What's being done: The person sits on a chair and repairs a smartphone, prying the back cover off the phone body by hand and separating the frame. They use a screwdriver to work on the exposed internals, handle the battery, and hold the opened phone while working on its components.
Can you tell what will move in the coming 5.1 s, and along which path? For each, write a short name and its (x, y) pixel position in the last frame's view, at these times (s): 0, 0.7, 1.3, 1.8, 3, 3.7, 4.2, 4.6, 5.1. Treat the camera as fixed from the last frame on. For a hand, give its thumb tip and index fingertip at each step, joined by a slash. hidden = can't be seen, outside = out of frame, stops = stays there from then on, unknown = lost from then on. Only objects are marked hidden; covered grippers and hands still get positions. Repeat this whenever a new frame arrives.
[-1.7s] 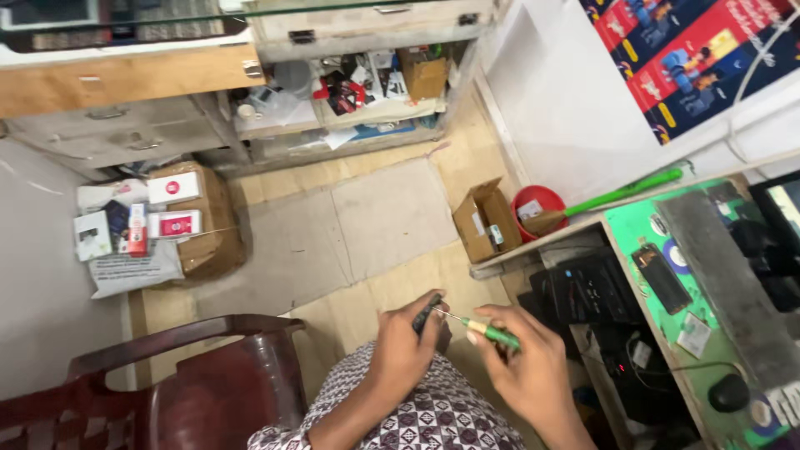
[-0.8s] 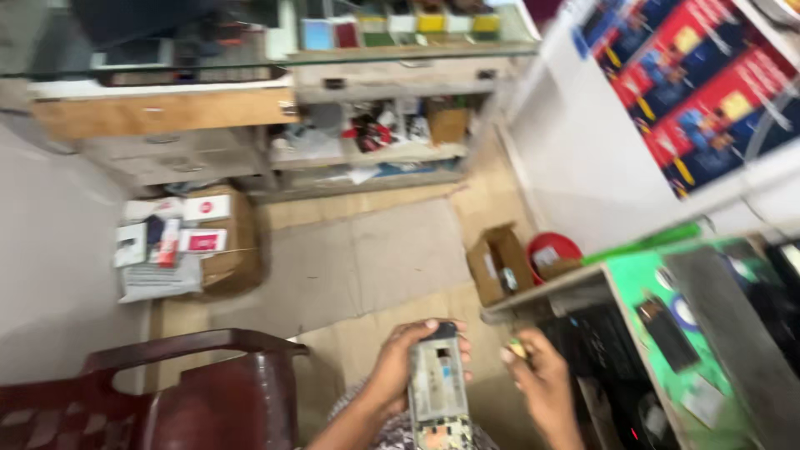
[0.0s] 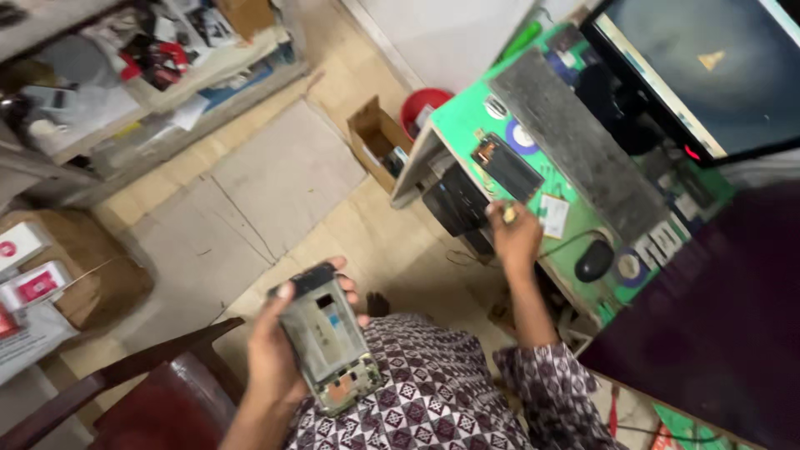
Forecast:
opened smartphone body: (326, 339) (346, 325) (349, 326) (343, 336) (347, 355) (343, 365) (340, 371) (337, 372) (330, 379)
green and yellow screwdriver: (509, 214) (548, 173) (530, 163) (433, 243) (402, 300) (402, 314) (399, 279) (398, 283) (392, 283)
left hand: (287, 288)/(340, 265) (294, 256)/(363, 253) (299, 259)/(368, 252) (283, 276)/(351, 257) (335, 311)/(347, 280) (332, 325)/(347, 289) (331, 329)/(346, 293) (322, 330)/(344, 297) (300, 333)/(329, 296)
right hand: (493, 208)/(496, 208) (535, 174)/(538, 172) (527, 162)/(533, 159) (410, 248)/(410, 248) (366, 293)/(368, 288) (369, 307)/(369, 299) (373, 306)/(379, 299) (368, 309)/(369, 303) (372, 300)/(369, 294)

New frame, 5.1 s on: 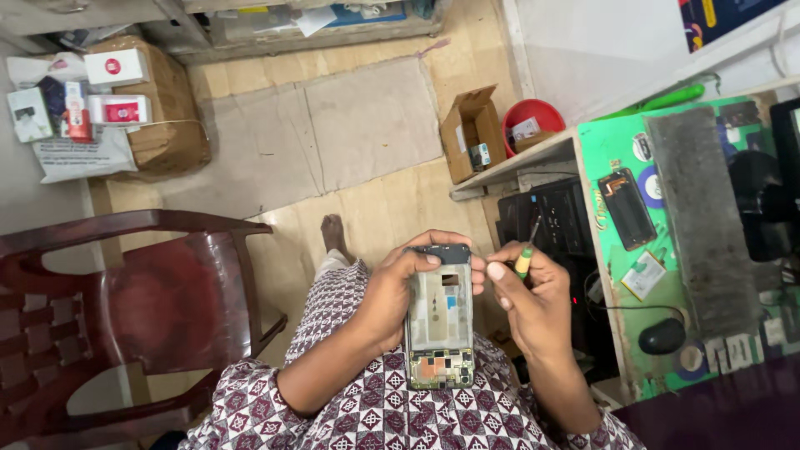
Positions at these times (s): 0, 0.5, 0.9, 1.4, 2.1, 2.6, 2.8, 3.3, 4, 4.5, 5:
opened smartphone body: (439, 318) (416, 307) (412, 296) (405, 287) (409, 285) (413, 282) (412, 281) (414, 279) (417, 283) (409, 302) (368, 293)
green and yellow screwdriver: (524, 260) (508, 270) (497, 275) (490, 262) (494, 254) (495, 253) (495, 255) (499, 256) (499, 256) (492, 266) (438, 255)
left hand: (432, 262)/(466, 243) (400, 252)/(440, 230) (393, 240)/(436, 219) (389, 232)/(431, 212) (391, 226)/(437, 209) (395, 227)/(439, 208) (396, 226)/(440, 206) (401, 230)/(442, 206) (419, 248)/(444, 219) (405, 253)/(429, 231) (363, 241)/(389, 220)
right hand: (495, 266)/(493, 259) (508, 277)/(517, 261) (497, 283)/(507, 264) (491, 268)/(500, 251) (497, 260)/(504, 243) (498, 262)/(504, 243) (496, 263)/(503, 243) (500, 260)/(509, 244) (503, 263)/(510, 249) (471, 267)/(497, 262) (421, 260)/(442, 252)

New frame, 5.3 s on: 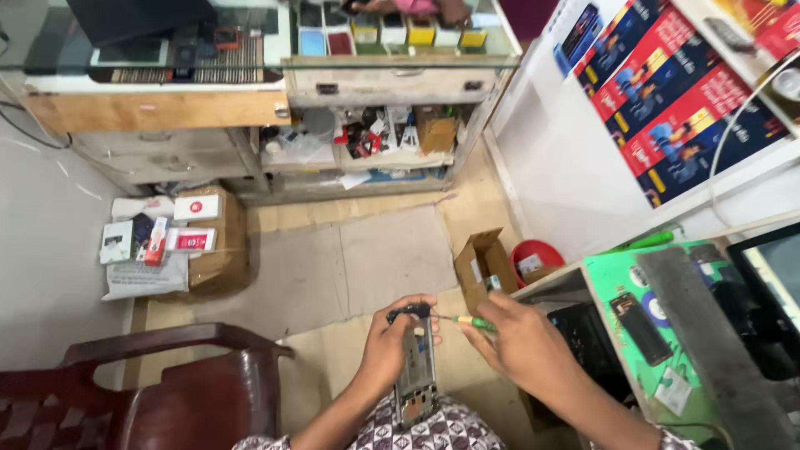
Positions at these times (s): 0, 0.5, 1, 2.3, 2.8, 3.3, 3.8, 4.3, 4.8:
opened smartphone body: (415, 364) (358, 357) (343, 364) (358, 351) (362, 348) (349, 330) (388, 324) (439, 366) (485, 379)
green and yellow screwdriver: (475, 323) (412, 312) (391, 316) (402, 307) (456, 303) (439, 357) (467, 356) (497, 329) (519, 321)
left hand: (413, 313)/(434, 298) (361, 314)/(386, 300) (345, 317)/(369, 305) (359, 306)/(382, 295) (359, 303)/(385, 287) (327, 287)/(352, 267) (324, 297)/(348, 273) (397, 350)/(421, 349) (483, 354)/(489, 361)
right hand: (463, 329)/(478, 316) (398, 317)/(410, 307) (376, 322)/(390, 315) (391, 317)/(401, 304) (455, 311)/(453, 278) (420, 361)/(407, 362) (434, 341)/(430, 335) (477, 333)/(468, 334) (505, 327)/(499, 340)

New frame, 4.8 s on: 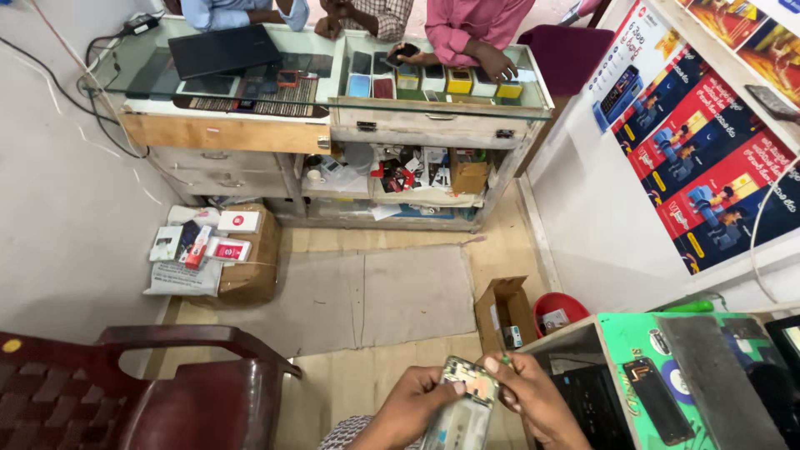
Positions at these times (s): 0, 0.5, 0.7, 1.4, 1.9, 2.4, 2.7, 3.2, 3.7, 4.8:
opened smartphone body: (461, 415) (462, 410) (449, 392) (363, 368) (382, 377) (481, 449) outside outside (490, 448) (488, 421)
green and yellow screwdriver: (505, 361) (510, 381) (503, 368) (424, 350) (469, 384) outside outside outside hidden hidden
left hand: (461, 388)/(468, 397) (458, 383)/(465, 386) (440, 365)/(451, 365) (355, 328)/(366, 332) (387, 340)/(398, 346) (487, 401)/(495, 410) (512, 416)/(519, 426) (486, 409)/(494, 411) (486, 397)/(493, 399) (480, 373)/(487, 377)
right hand: (489, 365)/(483, 378) (480, 386)/(476, 385) (469, 368)/(467, 371) (393, 347)/(391, 343) (451, 375)/(439, 381) (551, 437)/(548, 438) outside outside outside outside

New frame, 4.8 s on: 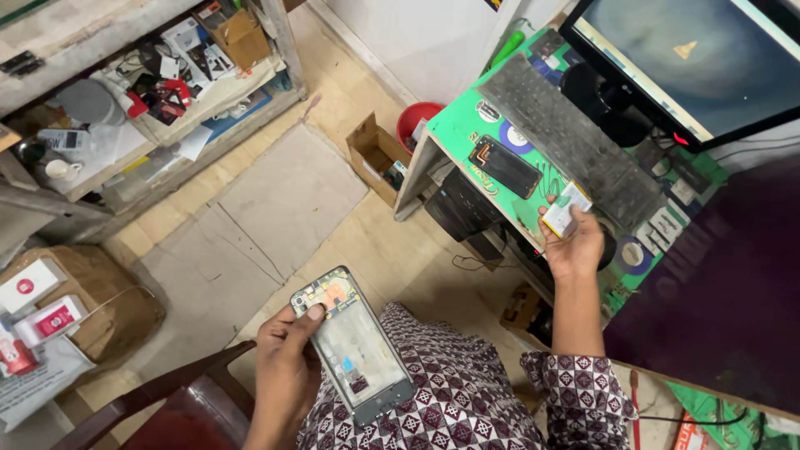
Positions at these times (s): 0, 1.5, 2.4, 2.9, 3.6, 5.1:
opened smartphone body: (352, 345) (230, 312) (156, 376) (218, 400) outside outside
flat white phone battery: (566, 209) (289, 323) (220, 373) (273, 396) outside outside
left hand: (317, 309)/(330, 303) (196, 314)/(229, 307) (125, 375)/(165, 359) (160, 389)/(200, 383) outside outside
right hand: (579, 202)/(568, 189) (247, 340)/(256, 292) (171, 403)/(156, 349) (252, 406)/(260, 375) outside outside

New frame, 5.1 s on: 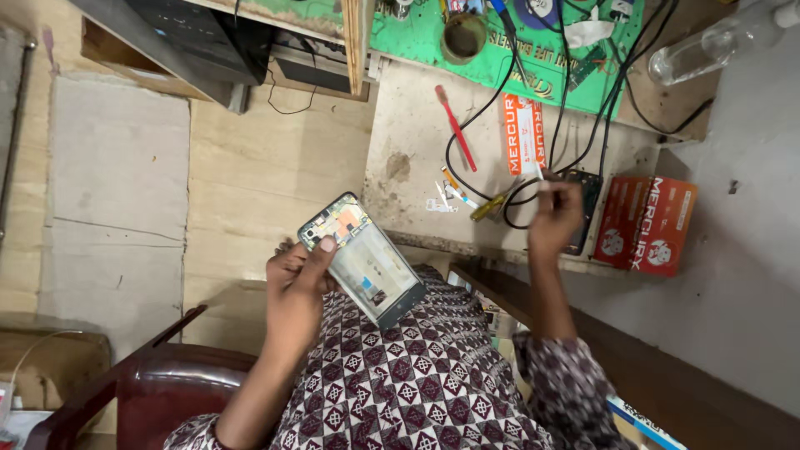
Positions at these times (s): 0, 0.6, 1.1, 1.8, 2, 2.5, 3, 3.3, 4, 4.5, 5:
opened smartphone body: (361, 260) (345, 278) (332, 280) (214, 294) (142, 310) outside outside outside outside outside outside
flat white phone battery: (541, 179) (502, 181) (502, 181) (502, 181) (502, 181) hidden hidden hidden hidden hidden hidden
orange flex ribbon cable: (458, 188) (452, 185) (463, 204) (221, 298) (147, 311) outside outside outside outside outside outside
left hand: (326, 243)/(347, 250) (306, 262)/(329, 260) (289, 266)/(314, 271) (168, 306)/(204, 315) (101, 332)/(144, 327) outside outside outside outside outside outside
right hand: (545, 182)/(551, 183) (457, 199)/(466, 192) (472, 187)/(475, 178) (257, 296)/(254, 286) (188, 311)/(184, 300) (10, 360)/outside outside outside outside outside outside

